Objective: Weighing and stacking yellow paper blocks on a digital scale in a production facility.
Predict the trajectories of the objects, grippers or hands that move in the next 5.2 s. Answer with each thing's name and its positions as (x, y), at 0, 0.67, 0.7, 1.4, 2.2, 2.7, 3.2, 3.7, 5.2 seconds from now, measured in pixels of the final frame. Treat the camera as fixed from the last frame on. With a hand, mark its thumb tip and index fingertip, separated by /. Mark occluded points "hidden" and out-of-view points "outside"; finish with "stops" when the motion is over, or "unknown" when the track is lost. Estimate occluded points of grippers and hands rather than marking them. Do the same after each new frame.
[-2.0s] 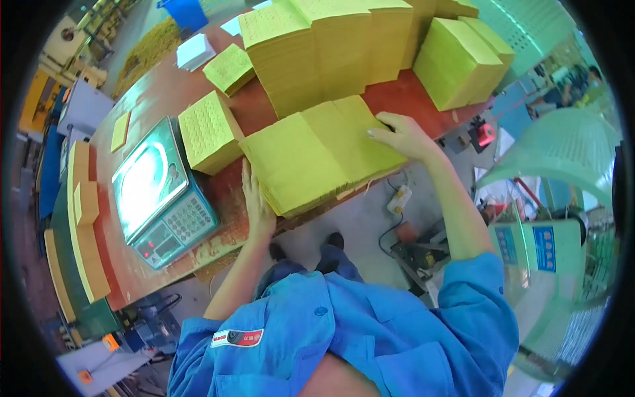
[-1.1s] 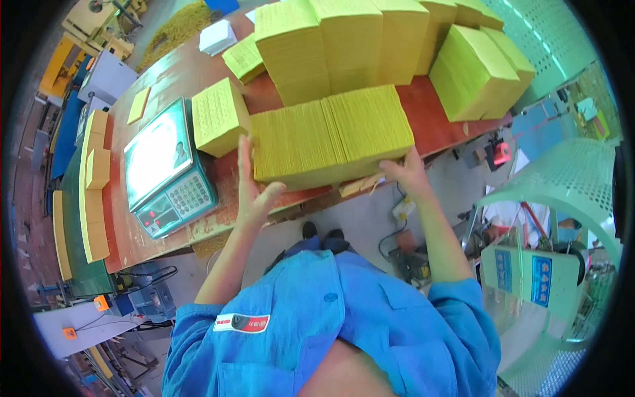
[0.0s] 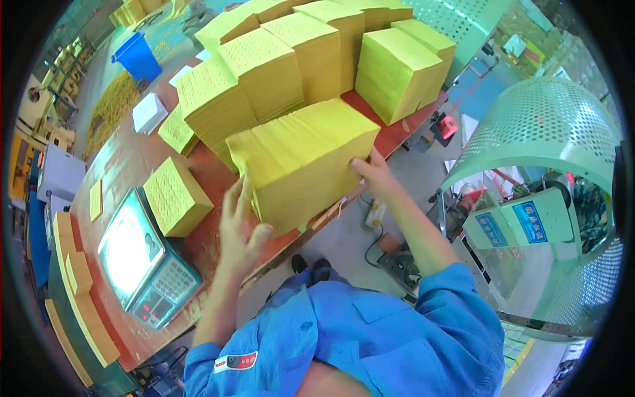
large yellow paper stack: (303, 164) (320, 144) (324, 143) (342, 118) (369, 93) (363, 94) stops
thick yellow paper block: (78, 273) (78, 273) (78, 273) (78, 273) (78, 273) (78, 273) (78, 273) (78, 271) (139, 336)
left hand: (270, 217)/(249, 182) (301, 112)/(295, 105) (310, 109)/(304, 100) (352, 78)/(349, 68) (379, 123)/(379, 67) (126, 327)/(113, 320) (90, 317)/(85, 312) (71, 264)/(77, 273) (147, 359)/(149, 351)
right hand: (347, 164)/(349, 138) (367, 126)/(358, 132) (374, 127)/(368, 129) (385, 172)/(389, 164) (347, 179)/(338, 165) (225, 330)/(216, 327) (178, 355)/(174, 351) (180, 352)/(176, 349) (226, 328)/(219, 324)

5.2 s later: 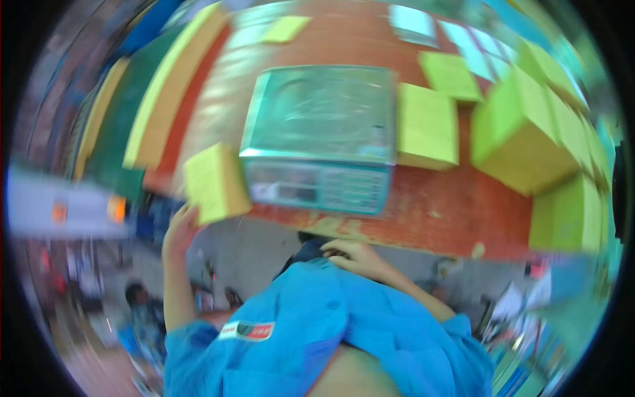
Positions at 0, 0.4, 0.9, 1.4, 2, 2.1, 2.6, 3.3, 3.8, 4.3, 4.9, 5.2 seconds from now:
thick yellow paper block: (216, 183) (217, 183) (219, 203) (222, 210) (357, 267) (388, 269) (462, 203) (442, 98) (438, 100) (449, 90) (323, 115) (269, 170)
left hand: (194, 205)/(202, 199) (201, 207)/(212, 201) (207, 226)/(218, 214) (196, 225)/(209, 214) (328, 238)/(343, 186) (376, 247)/(384, 204) (407, 111)/(438, 153) (410, 94)/(412, 108) (400, 98)/(396, 110) (400, 91)/(399, 106) (282, 134)/(282, 110) (236, 143)/(243, 124)
right hand: (332, 262)/(324, 250) (337, 260)/(328, 250) (297, 246)/(288, 233) (272, 256)/(271, 243) (366, 252)/(359, 172) (397, 258)/(379, 193) (509, 198)/(477, 174) (470, 78)/(456, 90) (460, 83)/(451, 92) (476, 84)/(461, 84) (400, 118)/(362, 113) (311, 176)/(280, 181)

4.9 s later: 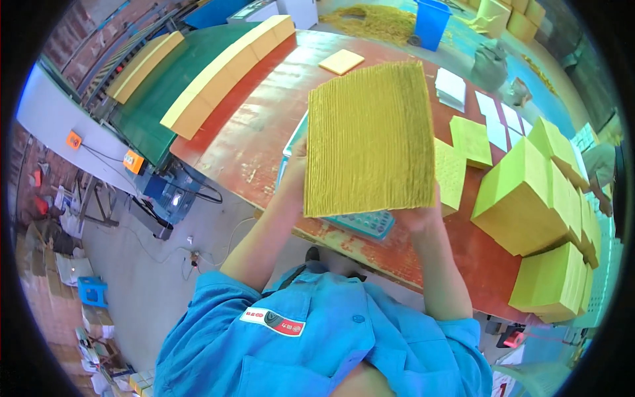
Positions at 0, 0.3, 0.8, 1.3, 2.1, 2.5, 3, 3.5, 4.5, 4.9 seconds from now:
thick yellow paper block: (370, 139) (308, 171) (329, 123) (341, 112) stops
medium yellow paper block: (449, 177) (449, 177) (449, 177) (435, 180) (433, 268) (416, 277) (399, 280) (377, 161) (332, 93) (339, 94)
left hand: (333, 143)/(338, 126) (290, 139)/(299, 127) (297, 98)/(311, 97) (324, 78)/(315, 61) (390, 266)/(399, 277) (369, 262)/(384, 272) (379, 276)/(383, 273) (357, 138)/(374, 140) (330, 59)/(343, 72) (324, 63)/(337, 78)
right hand: (426, 159)/(398, 147) (339, 189)/(312, 184) (324, 180)/(303, 177) (451, 146)/(461, 137) (467, 244)/(470, 249) (447, 293)/(443, 290) (435, 310)/(420, 305) (449, 205)/(442, 172) (371, 72)/(376, 94) (385, 76)/(383, 95)

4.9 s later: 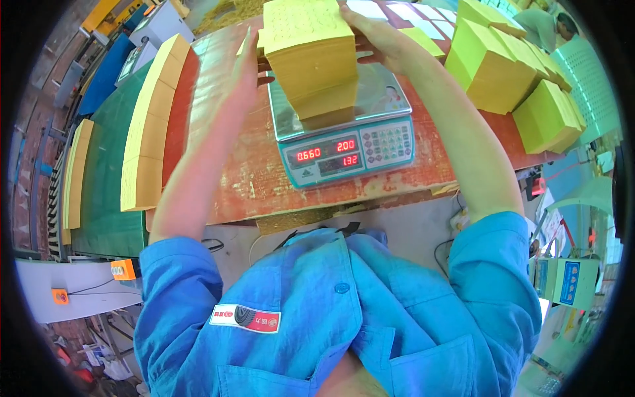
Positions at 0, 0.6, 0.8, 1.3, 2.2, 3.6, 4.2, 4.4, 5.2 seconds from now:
thick yellow paper block: (322, 99) (328, 87) (325, 82) stops
medium yellow paper block: (310, 48) (318, 33) (318, 45) stops
thin yellow paper block: (421, 43) (421, 43) (421, 43) (421, 43) (421, 43) (449, 157) (465, 171) (463, 153) (453, 138)
left hand: (266, 33)/(279, 46) (287, 31)/(303, 32) (235, 60)/(248, 55) (184, 164)/(190, 161) (222, 177)/(224, 173) (383, 167)/(384, 157) (464, 180)/(442, 146) (465, 161)/(444, 122) (435, 154)/(438, 133)
right hand: (342, 13)/(337, 36) (364, 24)/(344, 33) (421, 55)/(402, 51) (471, 134)/(464, 131) (424, 94)/(421, 89) (454, 163)/(476, 149) (477, 192)/(475, 177) (474, 171)/(479, 145) (453, 156)/(462, 135)

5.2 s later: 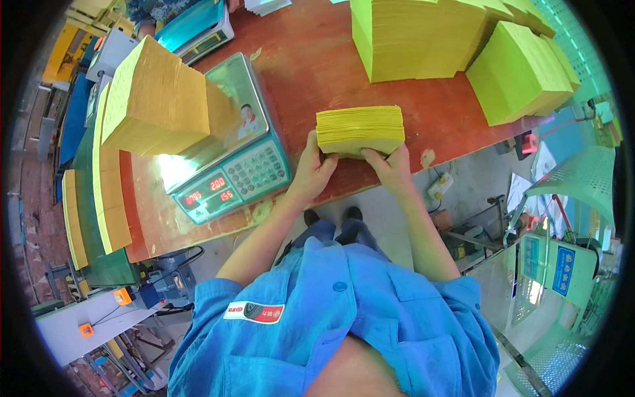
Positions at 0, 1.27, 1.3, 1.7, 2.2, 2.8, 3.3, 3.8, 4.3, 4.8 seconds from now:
medium yellow paper block: (144, 97) (144, 97) (144, 97) (144, 97) (144, 97) (144, 97) (144, 97) (144, 97) (147, 121) (152, 123)
thin yellow paper block: (360, 131) (134, 63) (135, 62) (136, 62) (133, 69) (134, 70) (132, 66) (138, 64) (126, 78) (123, 84)
left hand: (335, 158)/(335, 131) (105, 83)/(114, 86) (107, 83)/(117, 85) (109, 85)/(120, 84) (104, 94)/(115, 89) (95, 101)/(120, 80) (93, 110)/(122, 80) (93, 109)/(125, 76) (90, 120)/(114, 78) (108, 108)/(129, 73)
right hand: (363, 154)/(378, 122) (132, 44)/(150, 52) (135, 44)/(151, 52) (136, 50)/(153, 53) (132, 57)/(154, 55) (150, 42)/(171, 49) (209, 31)/(211, 38) (180, 28)/(190, 22) (170, 11)/(168, 20) (167, 19)/(160, 22)

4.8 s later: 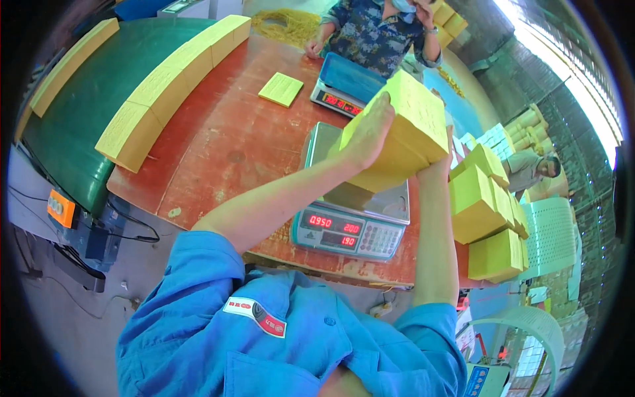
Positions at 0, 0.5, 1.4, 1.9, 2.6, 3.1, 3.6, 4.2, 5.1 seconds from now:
left hand: (386, 102)/(389, 95) (385, 85)/(396, 87) (177, 127)/(182, 134) (201, 210)/(197, 205) (204, 215)/(208, 210) (381, 137)/(398, 114) (395, 124)/(411, 109) (397, 129)/(418, 107) (417, 80)/(406, 71)
right hand: (450, 126)/(432, 108) (450, 128)/(429, 114) (442, 230)/(434, 222) (423, 237)/(420, 233) (423, 238)/(421, 233) (424, 239)/(423, 234) (424, 239)/(423, 235) (424, 240)/(424, 235) (426, 151)/(433, 139)

